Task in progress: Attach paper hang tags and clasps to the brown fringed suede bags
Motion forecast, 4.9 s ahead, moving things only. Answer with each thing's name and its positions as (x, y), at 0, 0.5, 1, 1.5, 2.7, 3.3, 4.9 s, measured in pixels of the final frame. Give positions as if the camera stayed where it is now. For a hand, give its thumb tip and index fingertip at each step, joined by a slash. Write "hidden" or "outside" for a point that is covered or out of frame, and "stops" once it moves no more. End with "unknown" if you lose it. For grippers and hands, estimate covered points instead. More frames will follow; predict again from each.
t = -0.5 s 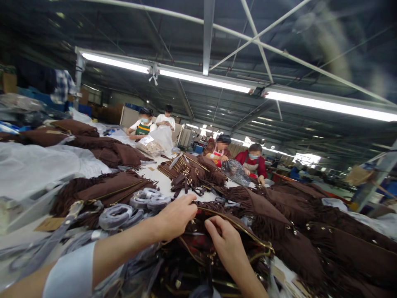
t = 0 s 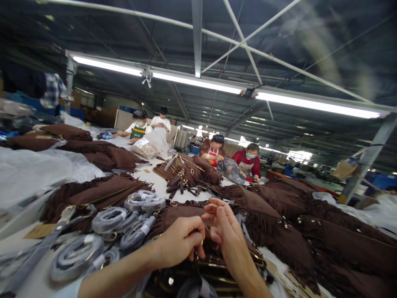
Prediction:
brown fringed suede bag: (192, 222) (199, 227) (208, 230) (202, 228) (210, 229) stops
coiled plastic-wrapped strap with clasp: (196, 289) outside outside outside outside outside hidden
left hand: (202, 240)/(203, 243) (201, 248)/(204, 251) (201, 247)/(204, 251) (200, 254)/(205, 246) (207, 257)/(209, 267) (207, 255)/(208, 264) (194, 223)/(200, 230)
right hand: (219, 205)/(211, 202) (243, 228)/(231, 229) (213, 270)/(210, 273) (217, 252)/(216, 251) (215, 252)/(209, 260) (214, 249)/(208, 255) (213, 216)/(208, 222)

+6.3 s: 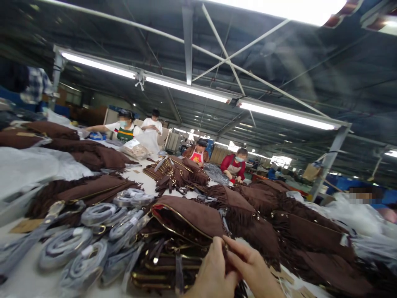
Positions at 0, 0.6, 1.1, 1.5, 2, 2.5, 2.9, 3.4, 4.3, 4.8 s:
brown fringed suede bag: (189, 218) (201, 214) (207, 142) (168, 204) (172, 205) stops
paper hang tag with string: hidden hidden hidden hidden hidden hidden (266, 242) (258, 253) outside (206, 291)
left hand: (233, 278)/(233, 254) (159, 213)/(165, 200) (196, 146)/(196, 148) (168, 201)/(169, 196) (191, 216)/(196, 219) (190, 243)/(191, 251) (248, 276)/(256, 250) (238, 285)/(245, 263) (201, 266)/(205, 268) (195, 274)/(185, 282)
right hand: (229, 254)/(222, 240) (251, 222)/(253, 222) (260, 200)/(256, 196) (252, 241)/(244, 241) outside unknown

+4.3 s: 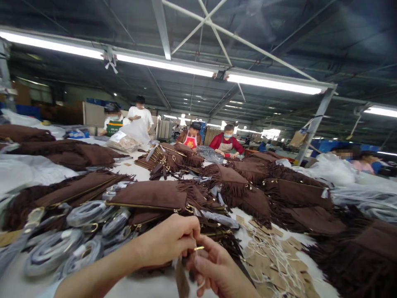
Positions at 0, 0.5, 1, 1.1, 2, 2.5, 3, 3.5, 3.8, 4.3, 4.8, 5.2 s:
paper hang tag with string: (182, 279) (197, 266) (209, 256) (208, 251) (200, 221) (205, 217) (208, 217) (210, 225) (203, 217) (205, 222) (206, 221) (213, 217)
left hand: (190, 246)/(194, 247) (187, 252)/(178, 262) (186, 219)/(182, 225) (183, 215)/(185, 208) (178, 204)/(183, 207) (179, 203)/(184, 206) (180, 200)/(184, 204) (178, 200)/(182, 203) (178, 200)/(181, 203) (177, 199)/(180, 201) (179, 197)/(184, 201) (183, 201)/(190, 203)
right hand: (194, 258)/(186, 243) (191, 251)/(184, 251) (199, 224)/(196, 232) (201, 214)/(198, 220) (193, 200)/(193, 205) (192, 196)/(195, 201) (189, 197)/(190, 202) (190, 196)/(186, 201) (190, 194)/(189, 195) (188, 199)/(186, 199) (189, 199)/(186, 199) (189, 199)/(190, 200)

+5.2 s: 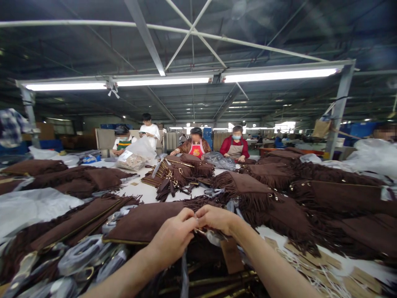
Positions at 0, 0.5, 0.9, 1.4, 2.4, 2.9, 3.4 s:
brown fringed suede bag: (152, 222) (149, 225) (138, 230) (142, 230) (150, 225) (145, 226) (145, 226)
paper hang tag with string: (232, 256) (234, 266) (220, 265) (215, 265) (217, 278) (192, 232) (188, 240)
left hand: (190, 232)/(199, 234) (193, 219)/(191, 226) (187, 215)/(188, 213) (186, 227)/(190, 237) (179, 253)/(186, 258) (180, 234)/(191, 227) (183, 246)/(184, 252)
right hand: (198, 228)/(198, 230) (208, 232)/(198, 224) (190, 227)/(191, 233) (193, 231)/(194, 239) (186, 237)/(194, 239) (193, 236)/(193, 231) (193, 241)/(194, 252)

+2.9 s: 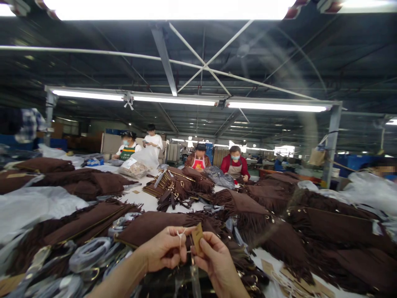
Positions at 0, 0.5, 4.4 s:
paper hang tag with string: (198, 238) (195, 246) hidden
left hand: (188, 238)/(196, 236) (191, 249)/(191, 256) unknown
right hand: (200, 241)/(198, 239) (198, 248)/(198, 258) unknown

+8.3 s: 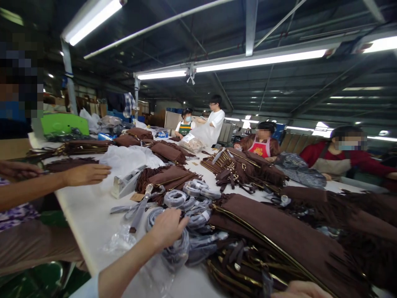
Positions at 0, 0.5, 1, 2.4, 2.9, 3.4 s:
coiled plastic-wrapped strap with clasp: (175, 246) (173, 234) (231, 245) outside hidden hidden
brown fringed suede bag: (282, 236) (282, 236) (282, 236) (282, 236) (279, 229) (272, 219)
left hand: (188, 220)/(182, 221) (181, 204)/(182, 209) (242, 218)/(241, 220) outside outside (336, 262)/(332, 270)

